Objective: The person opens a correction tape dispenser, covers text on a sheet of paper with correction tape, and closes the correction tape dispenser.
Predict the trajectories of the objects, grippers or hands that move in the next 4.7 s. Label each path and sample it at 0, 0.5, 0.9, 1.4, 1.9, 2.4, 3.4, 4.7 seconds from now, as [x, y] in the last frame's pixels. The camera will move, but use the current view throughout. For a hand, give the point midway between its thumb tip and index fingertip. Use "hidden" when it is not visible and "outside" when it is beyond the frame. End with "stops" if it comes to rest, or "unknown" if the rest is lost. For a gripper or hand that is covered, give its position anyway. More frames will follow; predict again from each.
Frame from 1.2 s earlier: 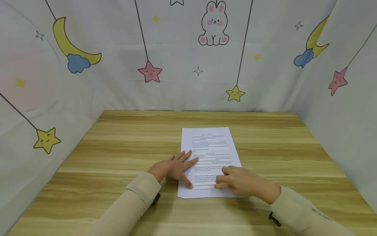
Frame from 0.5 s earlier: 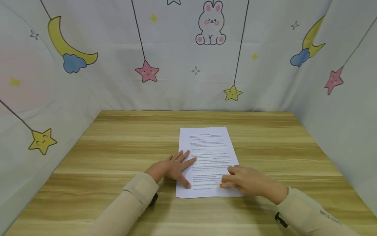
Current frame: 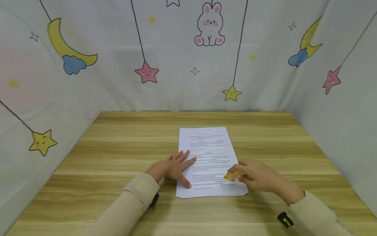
yellow correction tape dispenser: [233, 176] [210, 187] [210, 187] [207, 186] [206, 187] [210, 188] [226, 180] [220, 167]
right hand: [230, 175] [208, 183] [208, 182] [205, 183] [203, 185] [207, 186] [222, 179] [214, 163]

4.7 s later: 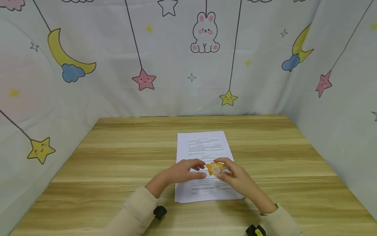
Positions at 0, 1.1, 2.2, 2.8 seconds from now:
yellow correction tape dispenser: [217, 170] [215, 169] [218, 176] [226, 164]
right hand: [211, 167] [210, 169] [211, 175] [218, 166]

